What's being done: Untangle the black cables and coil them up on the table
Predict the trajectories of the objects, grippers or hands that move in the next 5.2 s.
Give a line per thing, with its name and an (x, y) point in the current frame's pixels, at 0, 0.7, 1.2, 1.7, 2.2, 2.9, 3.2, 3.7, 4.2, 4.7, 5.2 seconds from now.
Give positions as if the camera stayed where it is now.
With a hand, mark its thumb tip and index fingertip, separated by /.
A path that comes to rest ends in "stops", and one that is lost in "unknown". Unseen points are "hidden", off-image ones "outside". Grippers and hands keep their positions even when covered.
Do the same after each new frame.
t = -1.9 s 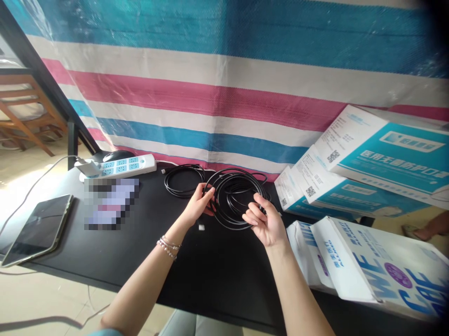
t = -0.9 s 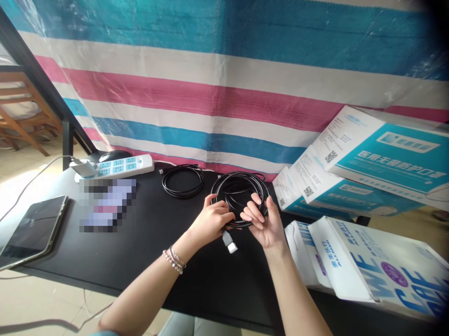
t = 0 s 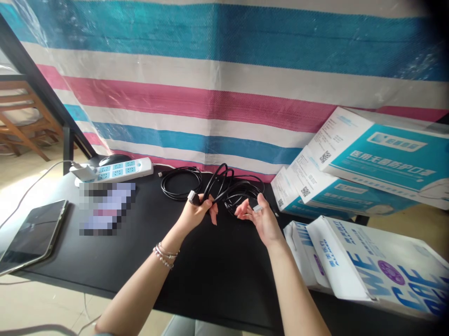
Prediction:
black cable with silver plugs: (219, 188) (214, 190) (226, 201) (227, 202) (230, 205) (227, 209) (231, 207) (228, 211) (226, 217) (226, 228) (224, 222)
left hand: (214, 198)/(215, 212) (191, 185)/(203, 202) (209, 200)/(214, 205) (217, 205)/(218, 205) (217, 205)/(223, 207) (192, 198)/(198, 221) (219, 201)/(214, 200) (215, 195)/(209, 193) (218, 202)/(214, 200) (223, 208)/(221, 207) (214, 198)/(216, 195)
right hand: (259, 192)/(246, 208) (241, 204)/(240, 193) (249, 197)/(250, 199) (252, 195)/(255, 206) (250, 196)/(254, 203) (236, 203)/(236, 191) (246, 198)/(244, 199) (245, 199)/(253, 186) (237, 203)/(236, 196) (231, 209)/(229, 205) (243, 200)/(240, 186)

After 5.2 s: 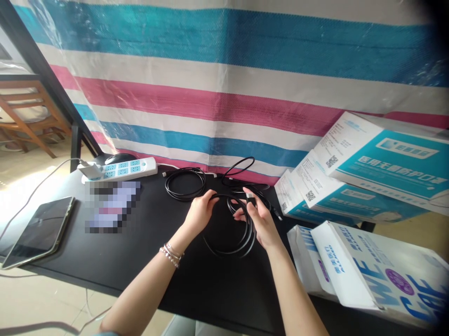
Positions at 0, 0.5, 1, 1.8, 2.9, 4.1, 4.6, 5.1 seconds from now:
black cable with silver plugs: (228, 224) (202, 190) (166, 178) (182, 180) (185, 177) (181, 179) (184, 180) (184, 182)
left hand: (218, 199)/(220, 196) (187, 180)/(189, 181) (154, 185)/(155, 186) (178, 184)/(174, 183) (188, 187)/(169, 174) (191, 196)/(192, 194) (190, 193)/(193, 194) (195, 198)/(195, 198)
right hand: (247, 202)/(245, 188) (256, 199)/(244, 188) (251, 199)/(241, 192) (247, 200)/(239, 197) (242, 202)/(236, 200) (239, 204)/(232, 203) stops

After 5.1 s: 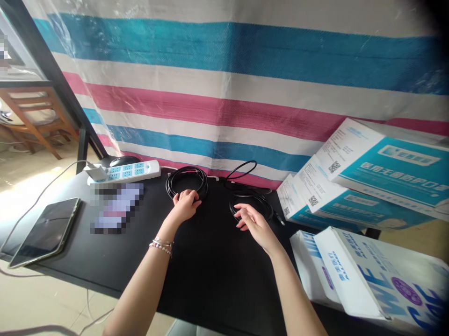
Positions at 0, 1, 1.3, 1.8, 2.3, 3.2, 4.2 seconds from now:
black cable with silver plugs: (248, 198) (248, 198) (248, 198) (248, 198) (249, 203) (247, 205) (248, 208)
left hand: (197, 202)/(198, 201) (196, 203)/(197, 195) (195, 203)/(196, 195) (202, 197)/(202, 188) (220, 209)/(223, 189) (227, 225)/(241, 227) (217, 198)/(209, 183)
right hand: (241, 208)/(234, 209) (239, 210)/(234, 209) (255, 203)/(250, 203) (253, 204)/(257, 190) (261, 208)/(265, 197) (270, 198)/(272, 196) (259, 215)/(250, 206)

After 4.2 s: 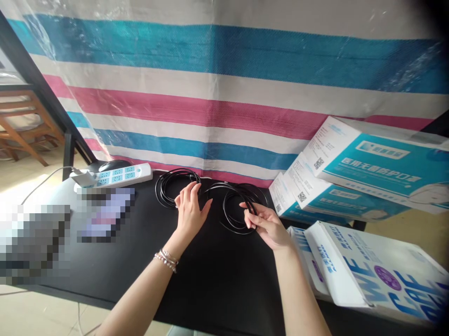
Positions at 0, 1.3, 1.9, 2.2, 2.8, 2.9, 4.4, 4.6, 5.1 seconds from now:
black cable with silver plugs: (237, 207) (222, 205) (214, 219) (221, 218) (223, 219) (222, 218) (214, 226) stops
left hand: (209, 199)/(201, 184) (193, 192)/(195, 193) (199, 200)/(203, 193) (197, 202)/(203, 196) (194, 198)/(197, 194) (194, 198)/(198, 194) (203, 197)/(206, 197) stops
right hand: (249, 214)/(241, 206) (249, 205)/(249, 194) (230, 223)/(227, 209) (254, 201)/(252, 197) (253, 205)/(255, 207) (252, 204)/(254, 207) (237, 213)/(229, 212) (235, 212)/(227, 210) (236, 210)/(228, 202)

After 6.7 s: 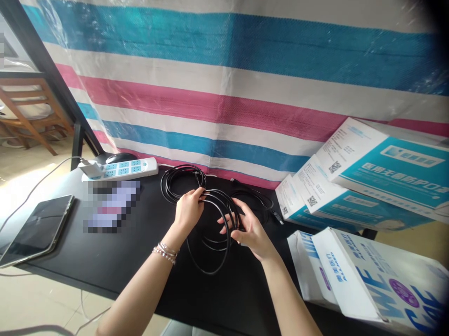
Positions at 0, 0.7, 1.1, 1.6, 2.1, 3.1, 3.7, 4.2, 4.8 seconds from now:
black cable with silver plugs: (213, 225) (213, 225) (214, 226) (217, 223) (220, 221) (225, 217) stops
left hand: (200, 199)/(207, 193) (200, 199)/(206, 193) (204, 202)/(208, 197) (208, 199)/(208, 202) (209, 197)/(211, 201) (211, 196)/(213, 201) (210, 201)/(212, 200) (207, 200)/(212, 192) (209, 199)/(213, 192)
right hand: (230, 232)/(231, 199) (226, 233)/(225, 207) (233, 223)/(230, 208) (233, 224)/(232, 209) (238, 220)/(235, 210) (236, 213)/(236, 205) (239, 215)/(240, 206) (241, 213)/(238, 205) (244, 206)/(238, 204)

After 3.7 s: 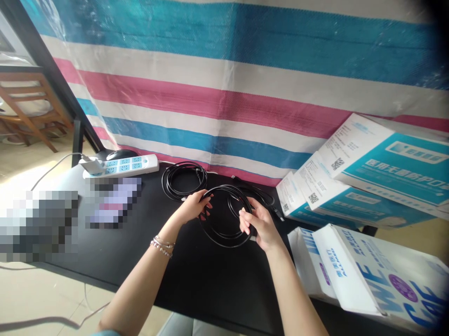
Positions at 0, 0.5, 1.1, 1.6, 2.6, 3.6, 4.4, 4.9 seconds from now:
left hand: (211, 198)/(213, 197) (208, 196)/(213, 189) (210, 196)/(214, 188) (210, 195)/(214, 191) (210, 189)/(212, 188) (209, 192)/(210, 192) (215, 192)/(219, 195) (217, 196)/(220, 198)
right hand: (240, 211)/(241, 203) (242, 209)/(239, 201) (245, 203)/(239, 201) (243, 208)/(240, 201) (249, 204)/(236, 203) (247, 205)/(230, 207) (263, 210)/(239, 216) (262, 210)/(241, 213)

